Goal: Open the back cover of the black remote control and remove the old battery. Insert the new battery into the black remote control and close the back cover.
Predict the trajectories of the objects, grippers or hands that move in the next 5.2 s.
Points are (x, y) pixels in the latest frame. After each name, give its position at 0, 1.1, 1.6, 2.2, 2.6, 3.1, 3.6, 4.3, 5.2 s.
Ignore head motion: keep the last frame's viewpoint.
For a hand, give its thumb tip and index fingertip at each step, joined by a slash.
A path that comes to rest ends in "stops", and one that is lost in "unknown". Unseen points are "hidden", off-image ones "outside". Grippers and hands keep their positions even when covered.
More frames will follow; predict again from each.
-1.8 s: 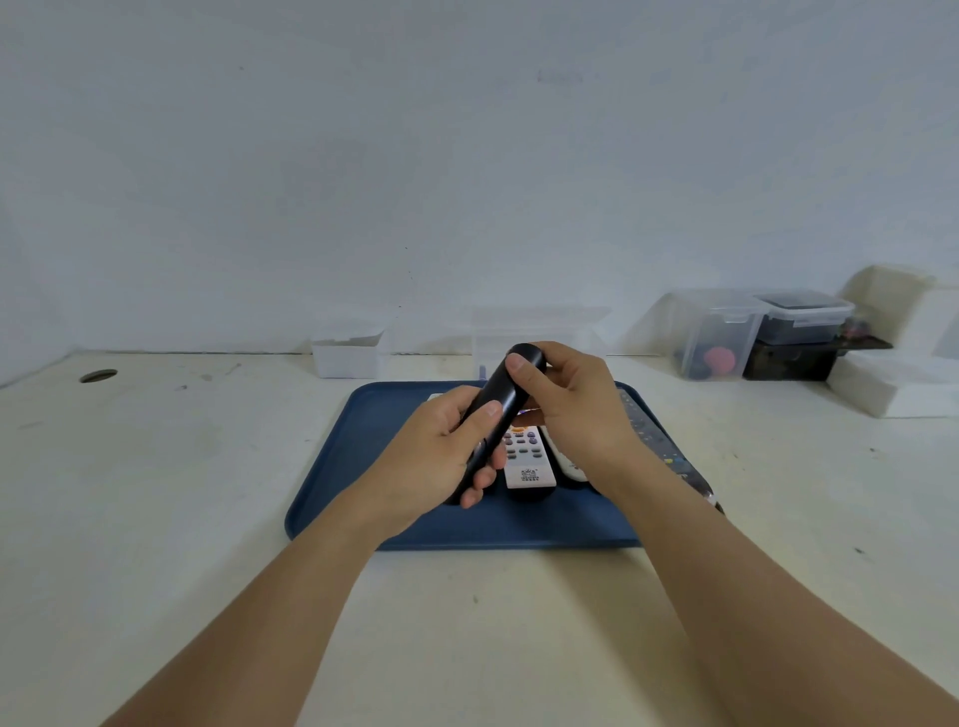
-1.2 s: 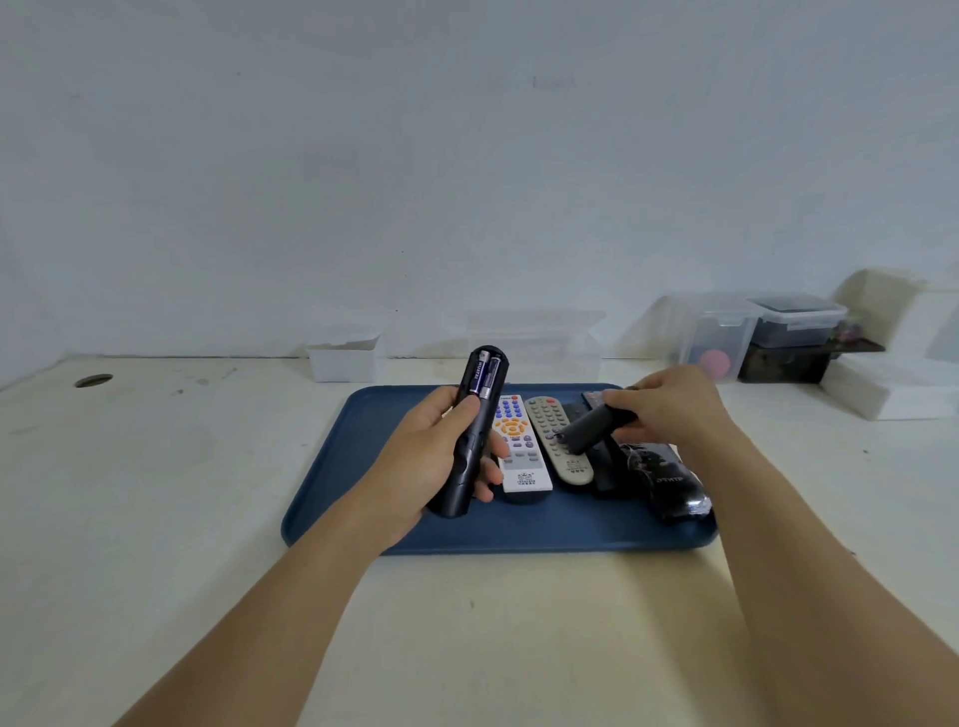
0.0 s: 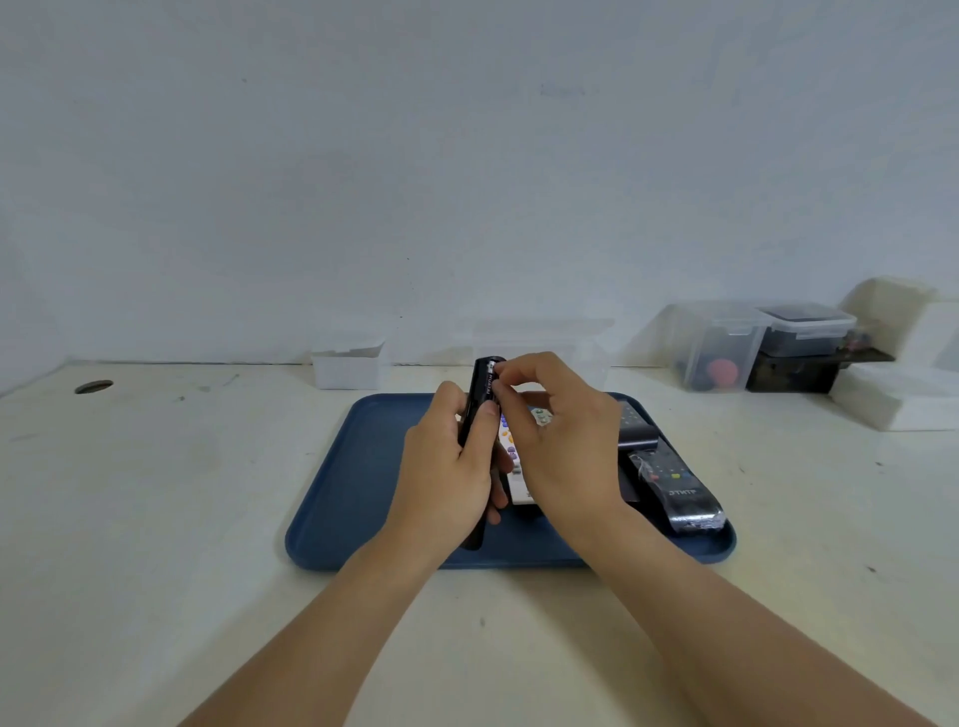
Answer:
black remote control: (479, 450) (485, 459) (475, 468) (437, 396) (441, 398) (448, 408) (370, 390) (252, 377) (303, 344)
old purple battery: (494, 381) (511, 389) hidden hidden hidden hidden (532, 441) hidden hidden
old purple battery: hidden hidden (514, 420) (468, 441) (491, 431) (518, 418) (545, 406) hidden hidden
left hand: (488, 399)/(476, 431) (494, 411)/(486, 436) (475, 396)/(519, 437) (435, 386)/(475, 385) (442, 386)/(484, 395) (451, 393)/(501, 394) (389, 390)/(396, 384) (274, 381)/(275, 371) (310, 350)/(318, 339)
right hand: (504, 383)/(500, 384) (527, 368)/(545, 358) (507, 380)/(512, 416) (471, 413)/(493, 413) (452, 433)/(466, 429) (459, 425)/(449, 419) (525, 405)/(538, 394) (393, 371)/(370, 366) (350, 295)/(349, 307)

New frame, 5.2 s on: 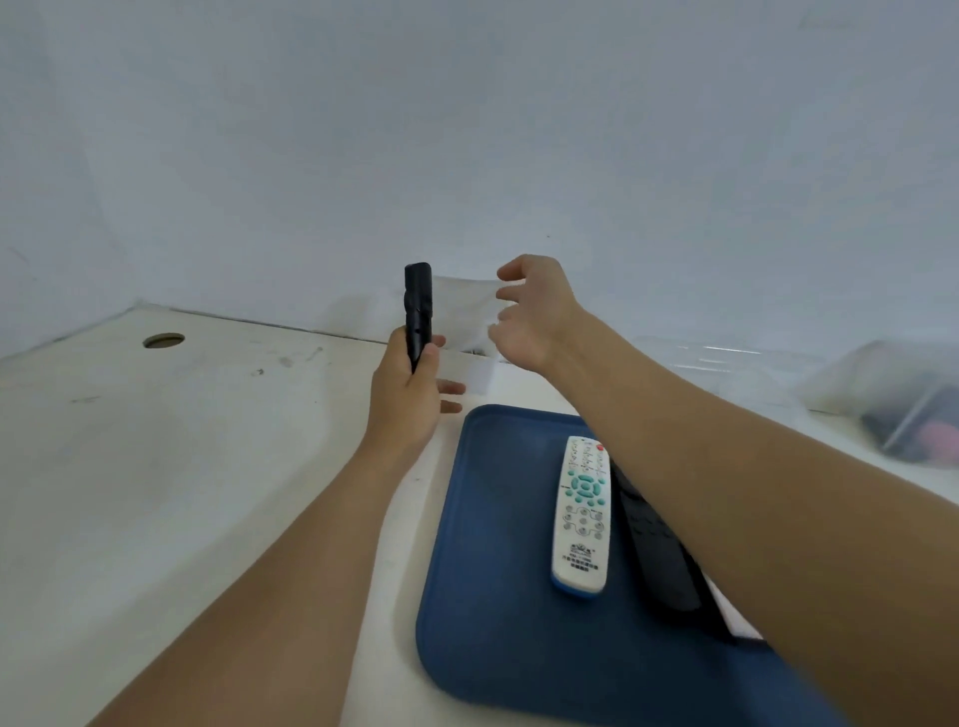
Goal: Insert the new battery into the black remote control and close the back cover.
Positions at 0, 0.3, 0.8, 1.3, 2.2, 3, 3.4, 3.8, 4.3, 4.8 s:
black remote control: (418, 333) (471, 341) (497, 350) (496, 349) (472, 337) (715, 455) (739, 470) (725, 468) (693, 452) (692, 458)
new purple battery: hidden hidden hidden hidden hidden (787, 532) (766, 552) (746, 564) (691, 532) (687, 526)
new purple battery: hidden hidden hidden hidden hidden hidden hidden hidden (851, 511) (830, 529)
left hand: (426, 342)/(434, 328) (473, 356)/(487, 356) (490, 368)/(506, 359) (493, 365)/(507, 354) (478, 350)/(485, 349) (712, 474)/(750, 432) (744, 500)/(786, 456) (718, 474)/(765, 469) (706, 477)/(727, 458) (694, 478)/(721, 464)
right hand: (492, 280)/(478, 292) (672, 357)/(650, 371) (642, 388)/(622, 390) (628, 377)/(636, 413) (694, 368)/(728, 398) (820, 478)/(787, 513) (774, 511)/(767, 517) (734, 517)/(737, 511) (774, 490)/(770, 430) (801, 485)/(768, 444)

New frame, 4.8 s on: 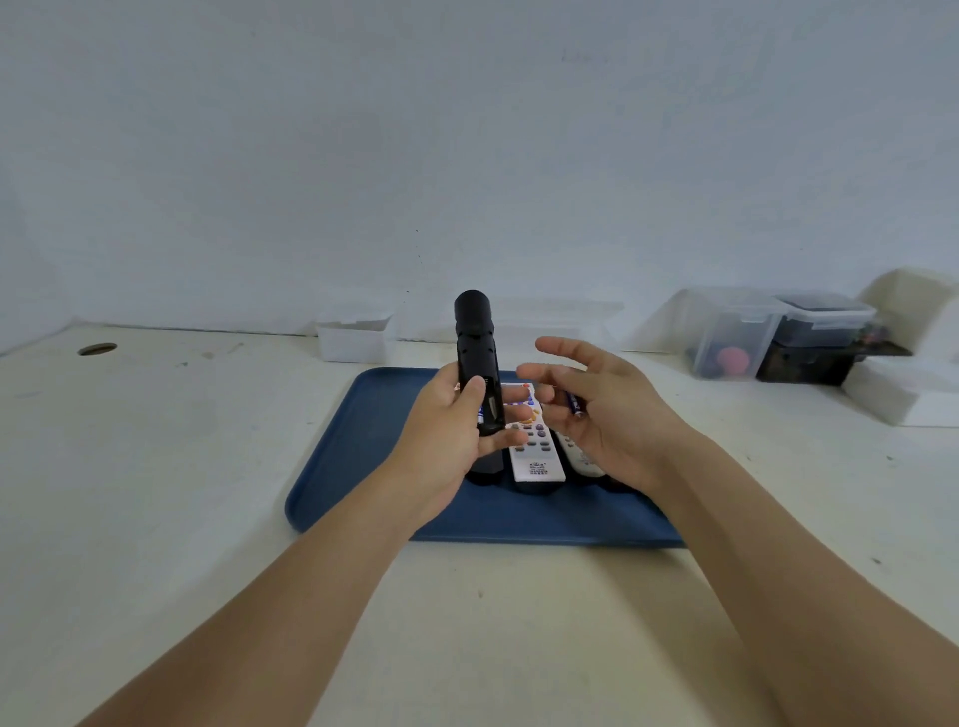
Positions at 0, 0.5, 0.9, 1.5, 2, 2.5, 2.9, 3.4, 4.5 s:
black remote control: (479, 364) (469, 357) (469, 342) (460, 356) (476, 355) (500, 351) (487, 365) (488, 365) (518, 370)
black battery cover: (634, 422) (634, 422) (634, 422) (634, 422) (634, 422) (634, 422) (634, 422) (609, 415) (520, 403)
new purple battery: (481, 412) (472, 390) (478, 381) (469, 380) (486, 391) (499, 391) (490, 404) (488, 415) hidden
new purple battery: (575, 402) (550, 378) (513, 387) (487, 387) (502, 393) (512, 395) (503, 408) (500, 415) hidden
left hand: (480, 377)/(503, 368) (483, 387)/(492, 356) (488, 379)/(486, 339) (479, 379)/(485, 346) (497, 388)/(508, 357) (507, 380)/(536, 362) (508, 385)/(519, 371) (496, 380)/(515, 374) (516, 368)/(542, 357)
right hand: (553, 374)/(535, 351) (543, 371)/(526, 355) (504, 397)/(518, 392) (492, 403)/(467, 391) (495, 416)/(504, 373) (493, 417)/(494, 388) (616, 410)/(609, 368) (597, 430)/(599, 406) (499, 398)/(525, 400)

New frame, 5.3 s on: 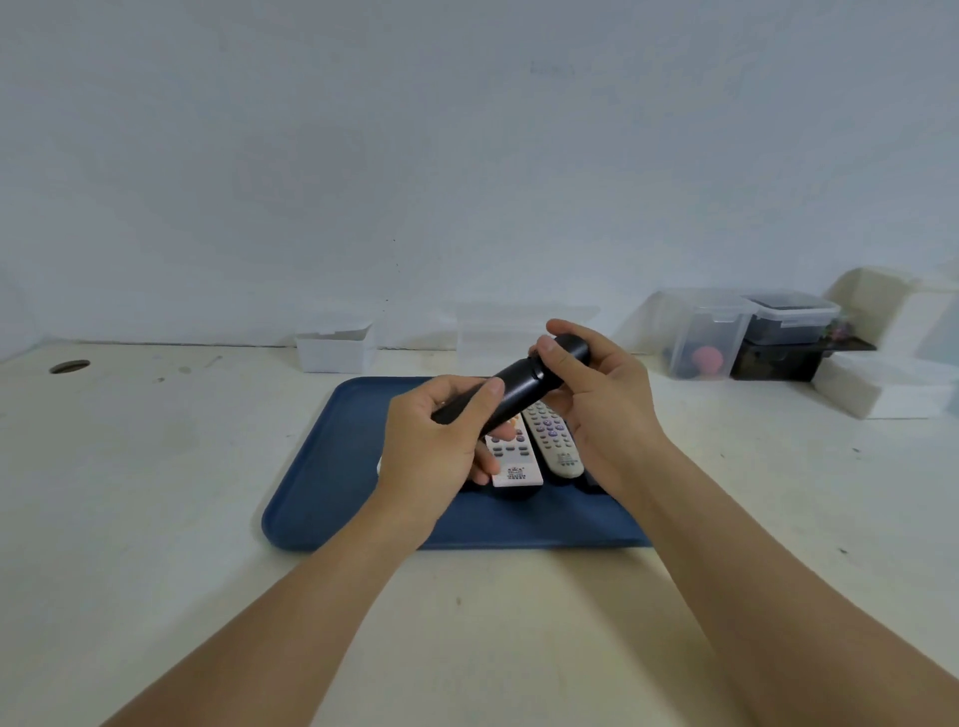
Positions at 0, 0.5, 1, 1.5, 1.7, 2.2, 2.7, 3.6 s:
black remote control: (512, 387) (459, 375) (482, 377) (519, 351) (559, 349) (542, 358) (537, 381) (483, 392)
black battery cover: (491, 399) (414, 376) (432, 380) (468, 345) (525, 357) (541, 386) (551, 402) (470, 421)
left hand: (495, 381)/(499, 390) (375, 342)/(397, 342) (410, 355)/(376, 327) (448, 351)/(436, 328) (517, 401)/(515, 368) (524, 393)/(548, 408) (529, 406)/(545, 423) (513, 407)/(512, 418)
right hand: (540, 346)/(542, 331) (511, 357)/(513, 346) (530, 354)/(536, 332) (526, 350)/(554, 307) (571, 330)/(588, 271) (532, 356)/(521, 314) (517, 409)/(556, 275) (473, 489)/(514, 300)

